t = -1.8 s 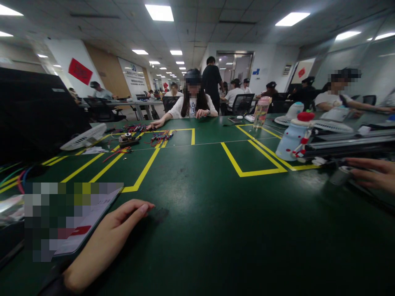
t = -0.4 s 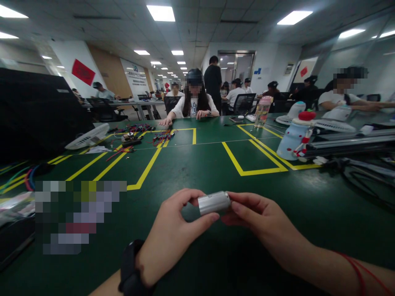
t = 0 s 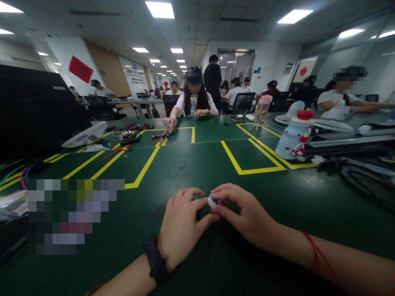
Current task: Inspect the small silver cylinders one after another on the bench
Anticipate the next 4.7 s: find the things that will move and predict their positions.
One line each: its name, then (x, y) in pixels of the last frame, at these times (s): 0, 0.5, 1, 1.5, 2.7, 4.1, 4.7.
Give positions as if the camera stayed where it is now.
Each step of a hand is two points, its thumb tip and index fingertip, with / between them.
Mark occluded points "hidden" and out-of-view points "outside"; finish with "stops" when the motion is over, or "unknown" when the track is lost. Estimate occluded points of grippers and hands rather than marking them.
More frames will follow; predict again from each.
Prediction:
small silver cylinder: (213, 202) (215, 203) (218, 200) (281, 170) (320, 173) stops
tiny dark metal nut: (220, 199) (215, 203) (212, 207) (208, 216) stops
left hand: (217, 216)/(217, 206) (214, 196)/(217, 199) (211, 208)/(213, 209) (159, 190)/(163, 189) (148, 196)/(153, 198) (148, 200)/(152, 200) (148, 200)/(152, 200)
right hand: (218, 211)/(211, 200) (215, 218)/(214, 188) (221, 213)/(216, 193) (278, 174)/(280, 161) (307, 157)/(309, 158) (333, 163)/(338, 163) (328, 164)/(333, 164)

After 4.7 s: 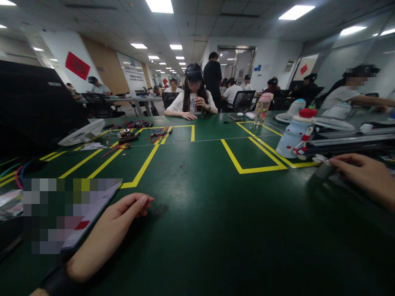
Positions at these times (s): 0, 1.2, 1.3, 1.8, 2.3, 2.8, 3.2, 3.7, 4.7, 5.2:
small silver cylinder: (325, 170) (282, 168) (249, 189) (215, 198) (215, 203) (215, 213) (216, 211) (264, 173) (339, 171) (339, 171)
left hand: (147, 199)/(151, 199) (172, 214)/(172, 191) (196, 224)/(196, 190) (209, 214)/(206, 200) (213, 216)/(213, 210) (213, 204)/(219, 208) (206, 211)/(207, 212) (163, 189)/(167, 188) (144, 198)/(147, 197) (144, 198)/(149, 197)
right hand: (330, 162)/(334, 162) (283, 170)/(287, 161) (253, 182)/(249, 179) (234, 200)/(226, 196) (219, 216)/(216, 200) (214, 232)/(214, 199) (221, 226)/(212, 206) (261, 178)/(263, 165) (208, 226)/(205, 216) (321, 157)/(324, 156)

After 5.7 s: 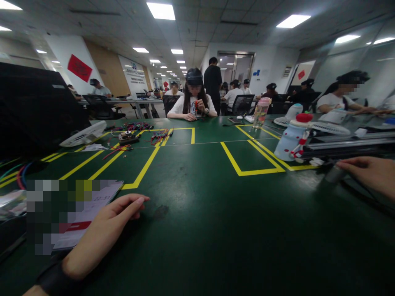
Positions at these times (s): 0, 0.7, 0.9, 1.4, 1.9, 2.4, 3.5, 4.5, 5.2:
small silver cylinder: (335, 174) (335, 174) (335, 174) (336, 174) (247, 200) (214, 216) (213, 208) (235, 193) (291, 180)
left hand: (144, 200)/(148, 199) (144, 199)/(148, 199) (144, 199)/(148, 199) (145, 200)/(148, 200) (202, 223)/(206, 194) (219, 230)/(217, 214) (211, 207)/(215, 198) (199, 202)/(199, 196) (151, 194)/(155, 197)
right hand: (340, 165)/(344, 166) (343, 169)/(341, 165) (342, 169)/(346, 168) (326, 177)/(345, 168) (250, 191)/(245, 190) (227, 210)/(212, 244) (218, 227)/(211, 202) (234, 201)/(233, 183) (293, 173)/(305, 156)

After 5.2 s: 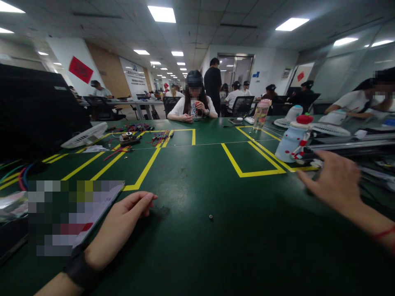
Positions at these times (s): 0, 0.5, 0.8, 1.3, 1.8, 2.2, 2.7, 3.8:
small silver cylinder: (293, 182) (323, 175) (323, 175) (323, 175) (323, 175) (323, 175) (318, 175) (211, 195)
left hand: (153, 196)/(156, 198) (153, 196)/(156, 200) (154, 197)/(156, 201) (152, 199)/(155, 201) (153, 200)/(155, 202) (153, 200)/(155, 203) (152, 201)/(155, 203) (204, 209)/(204, 199)
right hand: (295, 175)/(306, 158) (234, 193)/(231, 192) (322, 160)/(322, 159) (330, 166)/(334, 166) (329, 169)/(326, 166) (327, 168)/(334, 169) (310, 170)/(325, 163) (231, 195)/(220, 191)

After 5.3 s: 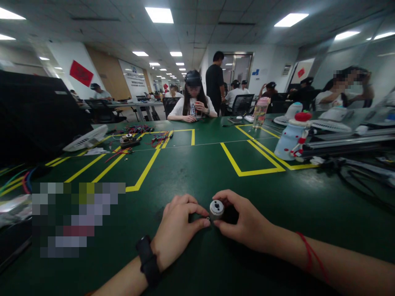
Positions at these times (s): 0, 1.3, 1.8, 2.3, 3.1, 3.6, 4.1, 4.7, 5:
small silver cylinder: (216, 210) (328, 174) (328, 174) (328, 174) (328, 174) (329, 174) (262, 176) (214, 223) (200, 195)
tiny dark metal nut: (208, 219) hidden hidden hidden hidden hidden hidden hidden (220, 186)
left hand: (210, 220)/(211, 216) (152, 202)/(154, 200) (147, 199)/(146, 195) (147, 200)/(147, 195) (149, 201)/(149, 197) (148, 203)/(149, 197) (179, 214)/(181, 194) (227, 240)/(219, 218) (208, 208)/(201, 194)
right hand: (218, 226)/(212, 203) (214, 215)/(212, 213) unknown

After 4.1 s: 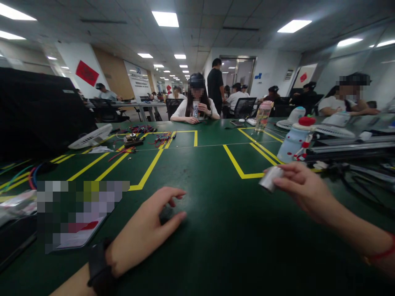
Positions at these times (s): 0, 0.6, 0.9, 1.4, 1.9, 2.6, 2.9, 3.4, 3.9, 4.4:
small silver cylinder: (271, 178) (221, 224) (208, 196) (214, 206) (215, 206) (225, 208) (225, 207) (330, 173) (334, 176) (334, 176)
tiny dark metal nut: hidden hidden (224, 188) hidden hidden hidden (213, 212) (213, 216) (213, 216) hidden
left hand: (183, 214)/(186, 194) (232, 241)/(224, 219) (212, 209)/(206, 195) (217, 220)/(216, 209) (213, 209)/(216, 201) (208, 205)/(209, 209) (211, 211)/(214, 209) (168, 200)/(170, 203) (168, 200)/(170, 203) (166, 202)/(168, 205)
right hand: (276, 180)/(277, 169) (226, 208)/(211, 224) (240, 191)/(222, 191) (225, 211)/(215, 205) (216, 227)/(213, 196) (224, 222)/(219, 204) (225, 219)/(219, 198) (320, 174)/(329, 169) (258, 198)/(250, 180) (248, 181)/(241, 179)

